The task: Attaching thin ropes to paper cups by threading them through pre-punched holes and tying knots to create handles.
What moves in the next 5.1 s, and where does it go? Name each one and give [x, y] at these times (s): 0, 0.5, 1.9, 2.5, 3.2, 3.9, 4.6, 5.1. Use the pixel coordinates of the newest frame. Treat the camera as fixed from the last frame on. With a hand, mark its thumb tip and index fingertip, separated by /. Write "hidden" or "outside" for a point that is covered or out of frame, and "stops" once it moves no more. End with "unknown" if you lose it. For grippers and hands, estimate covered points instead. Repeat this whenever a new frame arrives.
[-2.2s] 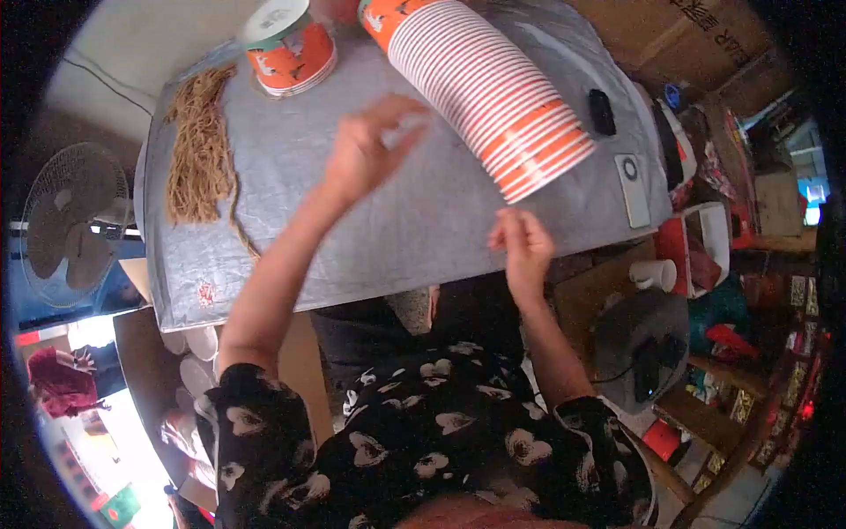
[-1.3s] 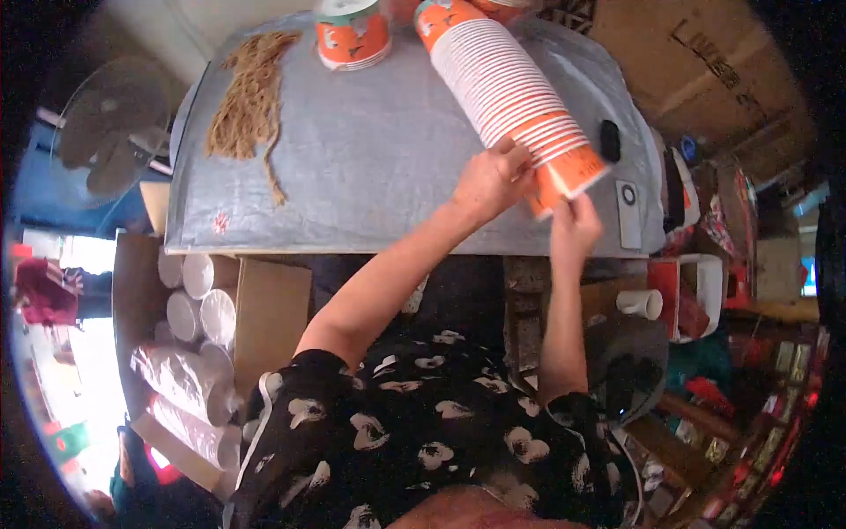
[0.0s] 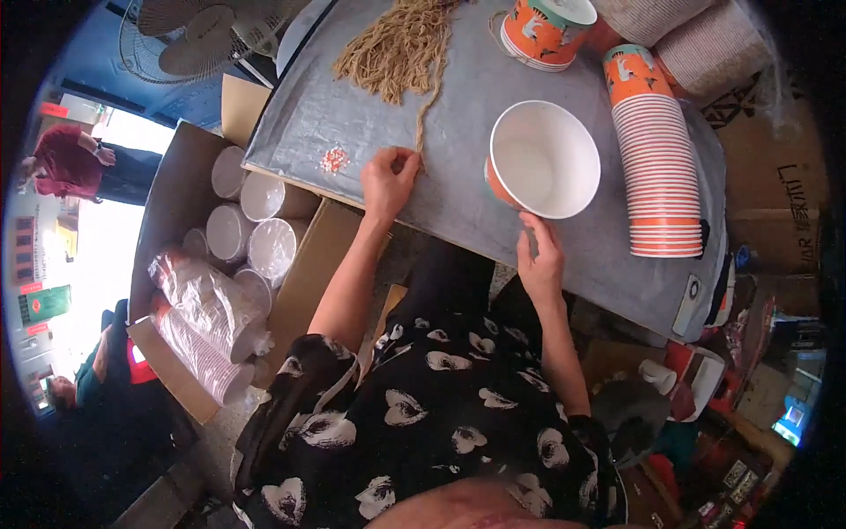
thin jute string: hidden hidden hidden [554, 238] [534, 240] [532, 253] [545, 251] [536, 275]
thick twisted jute strand: [422, 116] [435, 136] [441, 131] [500, 109] stops
left hand: [415, 156]/[411, 156] [432, 202]/[428, 201] [430, 47]/[428, 33] [450, 93]/[443, 82] [538, 282]/[535, 278] [531, 286]/[526, 284] [546, 256]/[542, 250] [493, 219]/[491, 218]
right hand: [528, 230]/[526, 218] [457, 205]/[452, 205] [463, 233]/[460, 243] [597, 281]/[589, 301] [558, 277]/[555, 261] [548, 294]/[546, 292] [593, 260]/[603, 232] [550, 277]/[543, 279]

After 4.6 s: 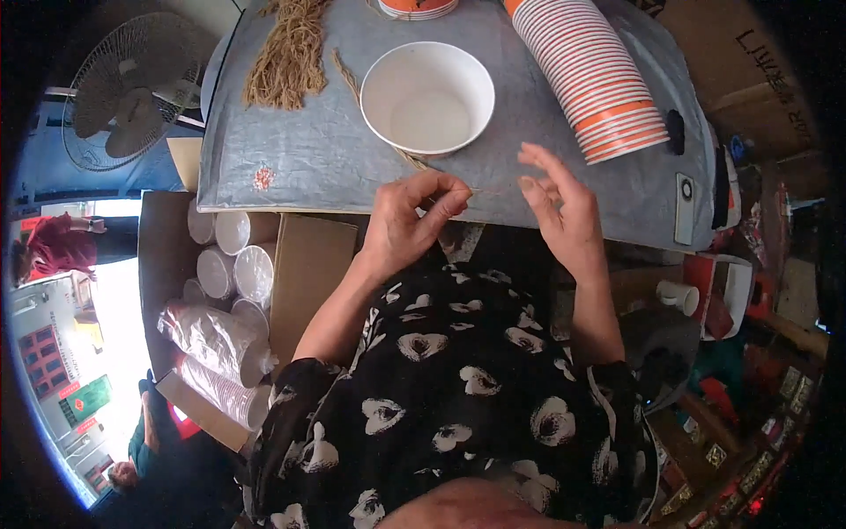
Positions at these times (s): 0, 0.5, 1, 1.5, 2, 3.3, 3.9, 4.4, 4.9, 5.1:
orange paper cup with white inside: [427, 99] [427, 99] [427, 99] [427, 99] [427, 99] [438, 123] [455, 140] [458, 141] [459, 139] [461, 132]
thin jute string: [463, 192] [475, 222] [474, 226] [504, 263] [489, 235] [487, 229] [475, 231] stops
thick twisted jute strand: [353, 87] [353, 87] [381, 124] [350, 86] [339, 61] stops
left hand: [464, 196]/[460, 192] [417, 179]/[418, 179] [366, 75]/[351, 85] [325, 8]/[309, 13] [468, 195]/[468, 170] [437, 191]/[437, 181] [445, 214]/[450, 200] [447, 213]/[451, 200] [447, 213]/[459, 196] [445, 210]/[463, 194]
right hand: [522, 184]/[526, 151] [490, 219]/[486, 224] [511, 241]/[507, 247] [549, 289]/[553, 291] [513, 214]/[517, 209] [499, 168]/[502, 172] [480, 184]/[484, 184] [483, 186]/[487, 186] [480, 190]/[484, 186] [478, 188]/[479, 179]

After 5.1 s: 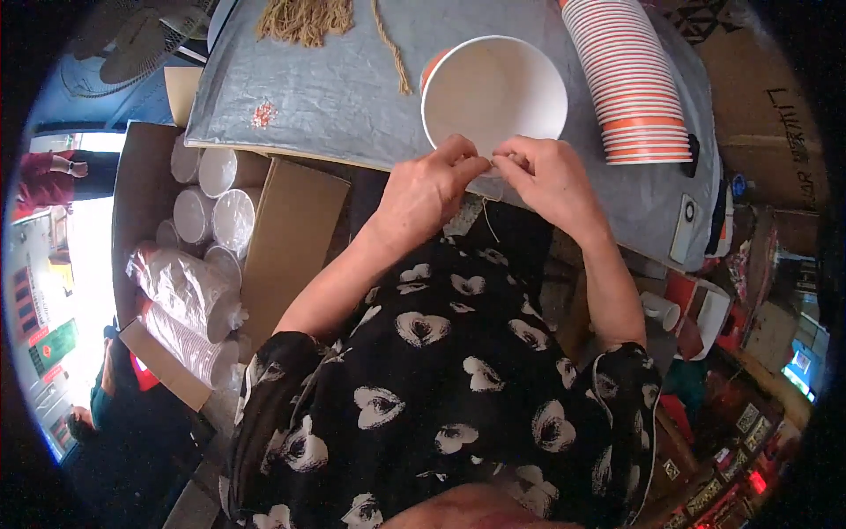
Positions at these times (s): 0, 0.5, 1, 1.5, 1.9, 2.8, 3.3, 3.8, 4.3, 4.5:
orange paper cup with white inside: [493, 102] [468, 74] [468, 73] [462, 56] stops
thin jute string: [484, 204] [493, 204] [493, 202] [517, 163] [539, 157] [532, 144] [540, 141] [543, 127] [528, 129] [523, 132]
left hand: [461, 178]/[484, 165] [471, 141]/[485, 131] [469, 139]/[480, 132] [501, 135]/[521, 125] [537, 148]/[524, 160] [512, 138]/[513, 141] [532, 126]/[529, 149] [524, 129]/[526, 135] [514, 138]/[516, 129] [509, 135]/[510, 118]
right hand: [501, 161]/[502, 153] [517, 161]/[514, 148] [490, 165]/[489, 164] [526, 186]/[528, 180] [553, 163]/[547, 163] [557, 133]/[547, 138] [562, 139]/[559, 145] [565, 126]/[559, 132] [542, 119]/[533, 123] [532, 122]/[526, 129]

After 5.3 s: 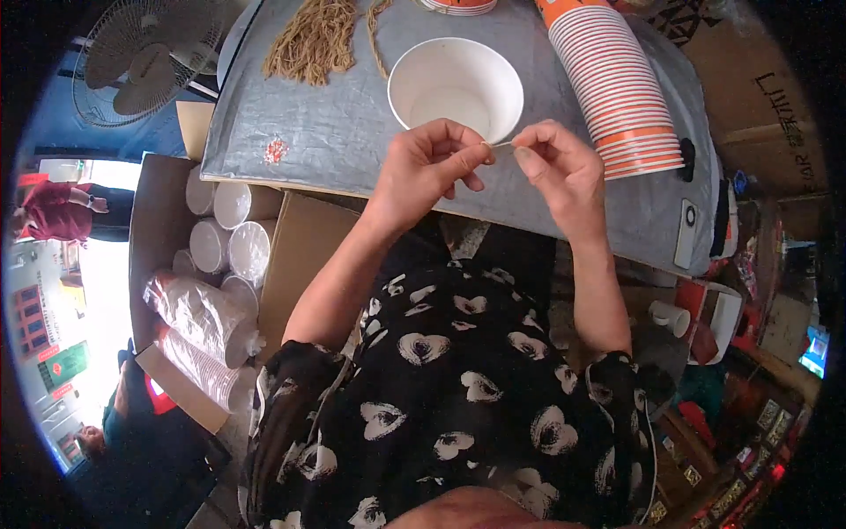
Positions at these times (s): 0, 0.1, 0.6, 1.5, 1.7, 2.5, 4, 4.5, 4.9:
thin jute string: [500, 145] [499, 142] [499, 148] [502, 153] [497, 152] [500, 156] [500, 174] stops
left hand: [483, 149]/[481, 151] [482, 146]/[480, 148] [488, 151]/[485, 153] [490, 153]/[491, 151] [486, 152]/[488, 150] [492, 163]/[491, 159] [489, 174]/[483, 170] [489, 171]/[491, 166] [492, 169]/[493, 163]
right hand: [522, 150]/[518, 142] [512, 161]/[515, 147] [502, 165]/[508, 158] [510, 162]/[511, 154] [506, 163]/[509, 153] [508, 154]/[501, 158] [513, 160]/[502, 161] stops

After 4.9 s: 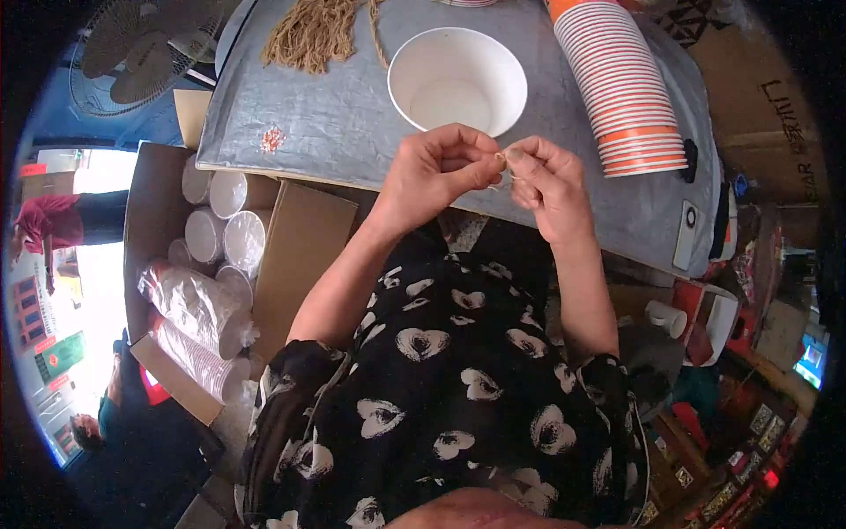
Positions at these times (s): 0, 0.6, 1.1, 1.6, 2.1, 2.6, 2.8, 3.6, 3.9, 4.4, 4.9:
orange paper cup with white inside: [457, 83] [457, 83] [457, 83] [457, 83] [458, 85] [462, 86] [440, 77] [448, 80] stops
thin jute string: [505, 165] [507, 164] [514, 153] [527, 172] [551, 189] [573, 153] [573, 130] [566, 166] [563, 170] [554, 164] [505, 166]
left hand: [493, 162]/[495, 156] [489, 155]/[494, 151] [497, 158]/[500, 145] [503, 167]/[506, 156] [474, 150]/[477, 141] [451, 144]/[445, 120] [452, 138]/[448, 122] [472, 186]/[470, 184] [460, 184]/[457, 182] [454, 179]/[450, 178] [486, 192]/[484, 188]
right hand: [515, 154]/[507, 159] [518, 147]/[510, 152] [529, 139]/[523, 141] [540, 185]/[543, 190] [595, 224]/[596, 231] [653, 182]/[643, 177] [650, 174]/[639, 172] [585, 184]/[574, 186] [585, 187]/[573, 187] [568, 179]/[555, 174] [499, 197]/[487, 195]

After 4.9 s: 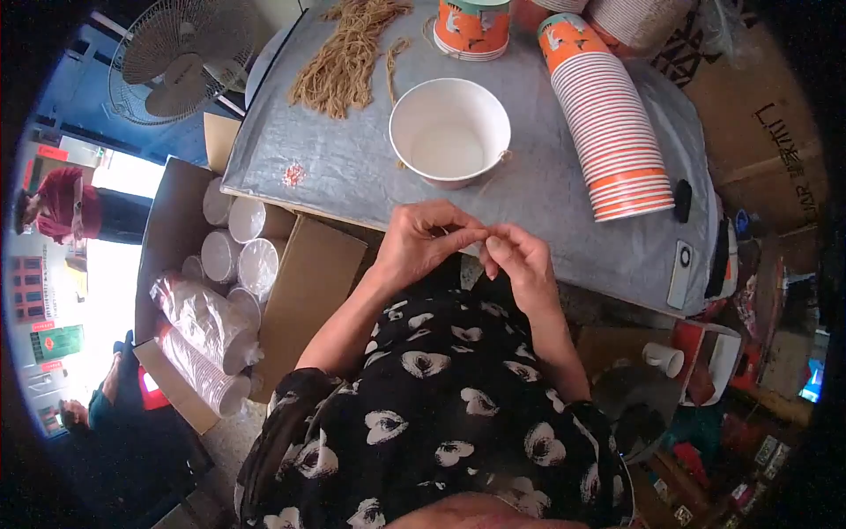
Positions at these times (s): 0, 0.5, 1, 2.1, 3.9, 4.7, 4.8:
orange paper cup with white inside: [449, 132] [449, 132] [470, 149] [468, 151] [478, 182] [472, 169] [460, 167]
thin jute string: [496, 212] [522, 215] [521, 199] [485, 163] [469, 179] [470, 168] [466, 176]
left hand: [477, 235]/[476, 231] [414, 179]/[410, 153] [509, 217]/[504, 193] [434, 200]/[438, 186] [448, 250]/[462, 243] [458, 236]/[467, 228] [458, 233]/[467, 225]
right hand: [490, 240]/[480, 238] [537, 218]/[535, 214] [536, 207]/[535, 204] [492, 170]/[496, 170] [483, 231]/[486, 227] [487, 224]/[484, 211] [510, 217]/[507, 203]

